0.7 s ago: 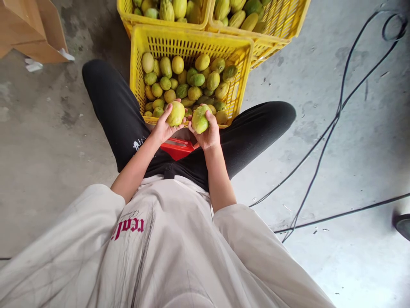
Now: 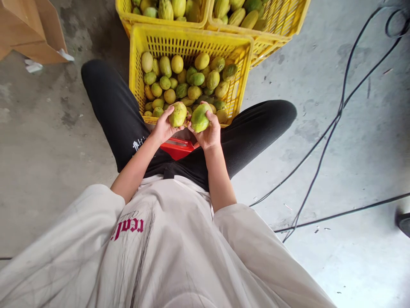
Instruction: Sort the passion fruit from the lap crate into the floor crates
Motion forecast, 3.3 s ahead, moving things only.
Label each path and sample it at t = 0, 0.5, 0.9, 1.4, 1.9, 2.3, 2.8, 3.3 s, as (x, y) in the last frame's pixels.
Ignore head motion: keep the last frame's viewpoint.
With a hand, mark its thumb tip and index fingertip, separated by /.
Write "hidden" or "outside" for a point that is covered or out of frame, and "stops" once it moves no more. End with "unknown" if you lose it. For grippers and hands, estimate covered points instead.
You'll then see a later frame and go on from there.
left hand: (172, 101)/(181, 101) (176, 108)/(181, 103) (178, 111)/(182, 105) (174, 101)/(173, 96) (174, 102)/(180, 110) (173, 102)/(184, 112) (181, 108)/(185, 113) (175, 109)/(184, 110)
right hand: (204, 107)/(202, 104) (201, 109)/(206, 105) (203, 108)/(207, 105) (205, 106)/(202, 106) (201, 106)/(199, 105) (201, 107)/(201, 109) (197, 111)/(203, 111) (204, 107)/(200, 108)

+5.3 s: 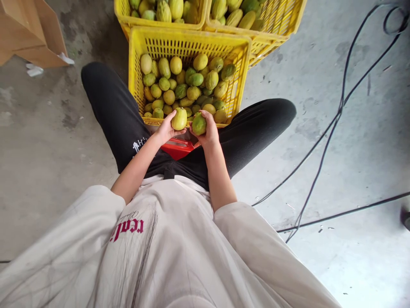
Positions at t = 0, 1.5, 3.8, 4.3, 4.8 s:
oval green and yellow passion fruit: (199, 124) (200, 119) hidden (191, 120) (193, 123)
left hand: (176, 105)/(184, 112) (174, 107)/(180, 109) (187, 122)/(174, 110) (182, 114)/(177, 110) (180, 113)/(181, 109)

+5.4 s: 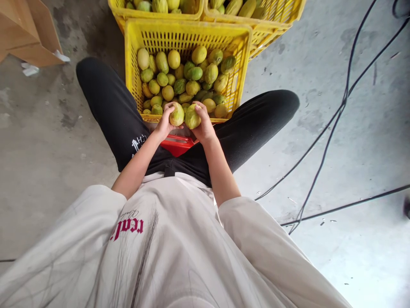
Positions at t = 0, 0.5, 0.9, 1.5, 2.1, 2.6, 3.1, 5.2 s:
left hand: (178, 103)/(176, 99) (176, 98)/(172, 98) (168, 105)/(170, 97) (179, 102)/(178, 98) (178, 104)/(176, 101) (183, 108)/(181, 105) (173, 106)/(177, 103) (182, 103)/(176, 104)

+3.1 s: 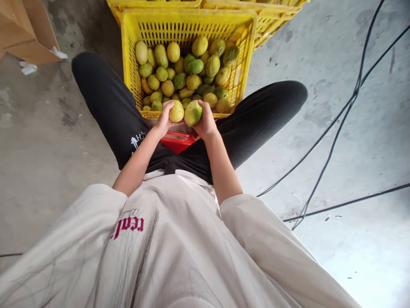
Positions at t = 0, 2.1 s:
left hand: (172, 101)/(177, 99) (181, 98)/(176, 100)
right hand: (196, 96)/(192, 103) (187, 97)/(187, 101)

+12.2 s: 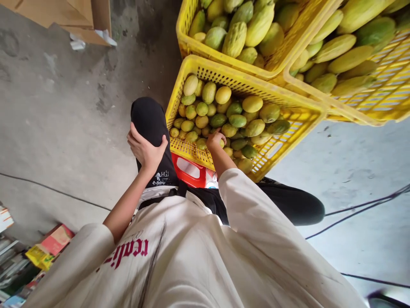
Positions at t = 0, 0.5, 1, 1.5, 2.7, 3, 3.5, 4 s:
ridged light green passion fruit: hidden hidden (209, 141) (197, 161) (191, 161) stops
round light green passion fruit: hidden hidden (212, 158) (208, 179) (216, 172) (212, 170) stops
left hand: (160, 139)/(131, 123) (161, 135)/(132, 120) (179, 136)/(163, 110) (204, 165)/(201, 150) (195, 156)/(198, 155) (187, 151)/(197, 155) (195, 157)/(199, 155) (193, 152)/(200, 150)
right hand: (210, 137)/(212, 135) (211, 144)/(210, 133) (206, 155)/(211, 138) (209, 176)/(208, 149) (214, 169)/(216, 162) (222, 170)/(215, 159) (216, 168)/(215, 159) (224, 171)/(216, 163)

